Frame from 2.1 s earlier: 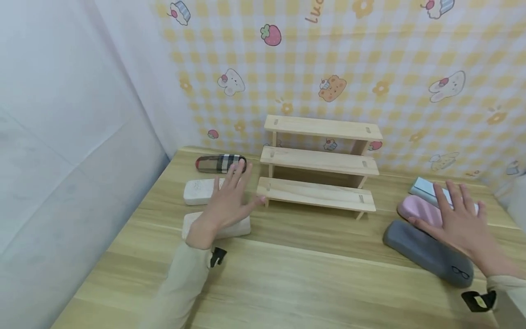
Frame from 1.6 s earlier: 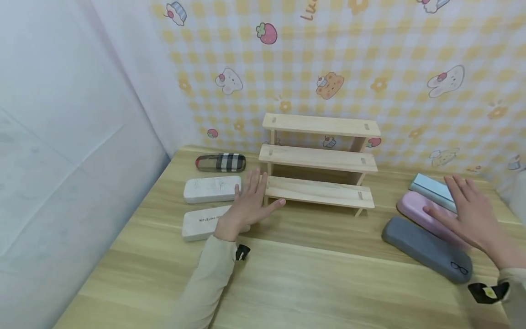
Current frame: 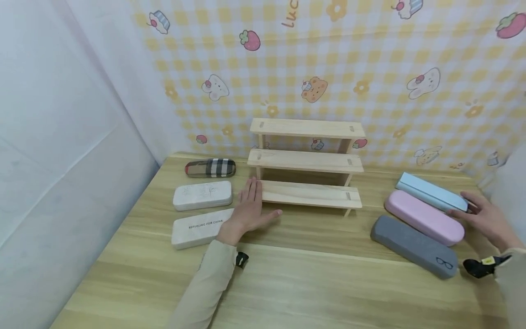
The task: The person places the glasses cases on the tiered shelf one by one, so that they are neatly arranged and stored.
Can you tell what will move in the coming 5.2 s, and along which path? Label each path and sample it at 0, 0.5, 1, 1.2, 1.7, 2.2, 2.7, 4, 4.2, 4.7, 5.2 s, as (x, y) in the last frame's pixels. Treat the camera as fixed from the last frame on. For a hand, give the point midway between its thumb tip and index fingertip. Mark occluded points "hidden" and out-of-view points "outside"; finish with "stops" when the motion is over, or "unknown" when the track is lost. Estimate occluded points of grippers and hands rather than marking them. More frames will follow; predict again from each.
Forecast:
light blue glasses case: (432, 194) (433, 193) (430, 184) (431, 181) (432, 169) (426, 160) (406, 152) (351, 135) (344, 135) (330, 133) (314, 130)
right hand: (457, 201) (455, 203) (457, 193) (460, 188) (461, 173) (453, 164) (432, 158) (376, 138) (368, 136) (353, 132) (337, 128)

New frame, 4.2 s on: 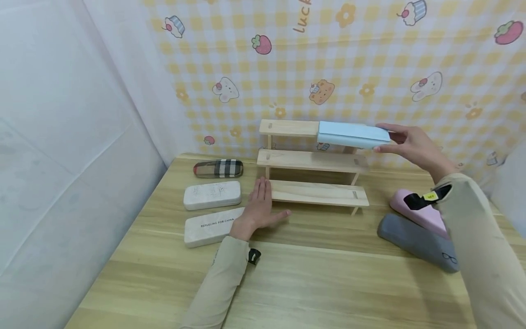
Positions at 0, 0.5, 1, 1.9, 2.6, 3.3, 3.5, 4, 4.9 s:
light blue glasses case: (353, 135) (339, 133) (324, 130) (305, 123) (297, 120) (290, 122) stops
right hand: (375, 136) (360, 132) (345, 129) (324, 120) (316, 117) (307, 119) (306, 119) (305, 122) (407, 146)

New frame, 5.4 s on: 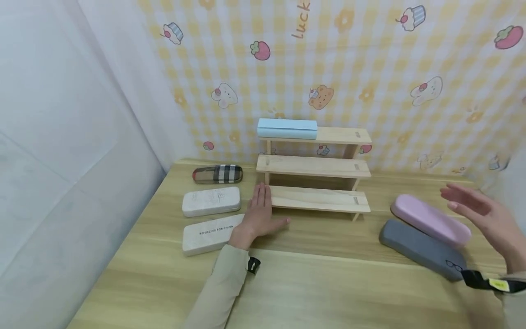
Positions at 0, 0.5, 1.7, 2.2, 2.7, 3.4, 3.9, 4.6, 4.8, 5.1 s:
pink glasses case: (431, 219) (431, 219) (438, 222) (441, 222) (443, 222) (450, 217) (449, 205) (438, 190) (437, 186) (436, 177)
right hand: (448, 193) (472, 216) (455, 225) (453, 226) (450, 225) (461, 222) (458, 209) (451, 193) (448, 188) (446, 180)

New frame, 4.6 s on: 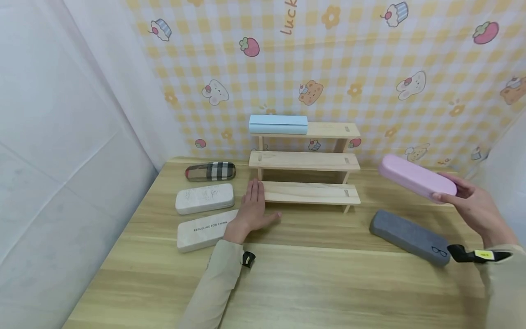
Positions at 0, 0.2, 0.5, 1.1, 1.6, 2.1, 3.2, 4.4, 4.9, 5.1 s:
pink glasses case: (417, 178) (415, 175) (413, 166) (397, 152) (389, 142) (377, 136) (353, 125) (341, 124) stops
right hand: (436, 184) (433, 179) (431, 172) (415, 154) (407, 143) (395, 135) (368, 122) (355, 121) (353, 121) (350, 119)

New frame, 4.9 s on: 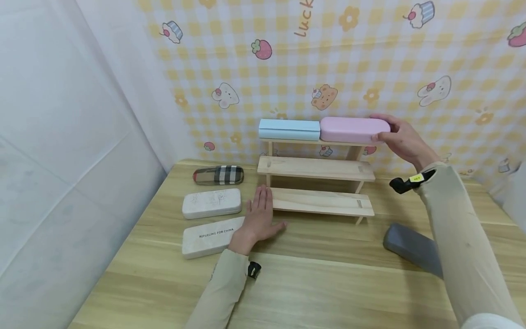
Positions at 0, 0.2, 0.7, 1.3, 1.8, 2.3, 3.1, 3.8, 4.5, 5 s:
dark gray glasses case: (421, 249) (421, 249) (421, 249) (421, 249) (421, 249) (421, 249) (421, 249) (421, 249) (433, 256) (433, 255)
right hand: (369, 127) (366, 125) (378, 122) (442, 153) (479, 192) (493, 222) (479, 242) (453, 247) (444, 252) (442, 253)

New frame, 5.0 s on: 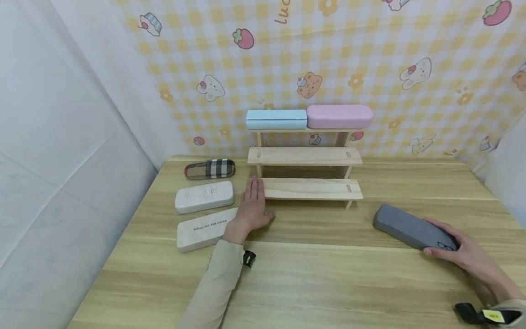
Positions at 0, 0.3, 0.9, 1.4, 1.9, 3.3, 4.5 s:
dark gray glasses case: (416, 232) (416, 232) (417, 222) (408, 206) (390, 196) (340, 167) (303, 156)
right hand: (427, 231) (428, 231) (427, 222) (419, 209) (400, 197) (347, 165) (310, 153)

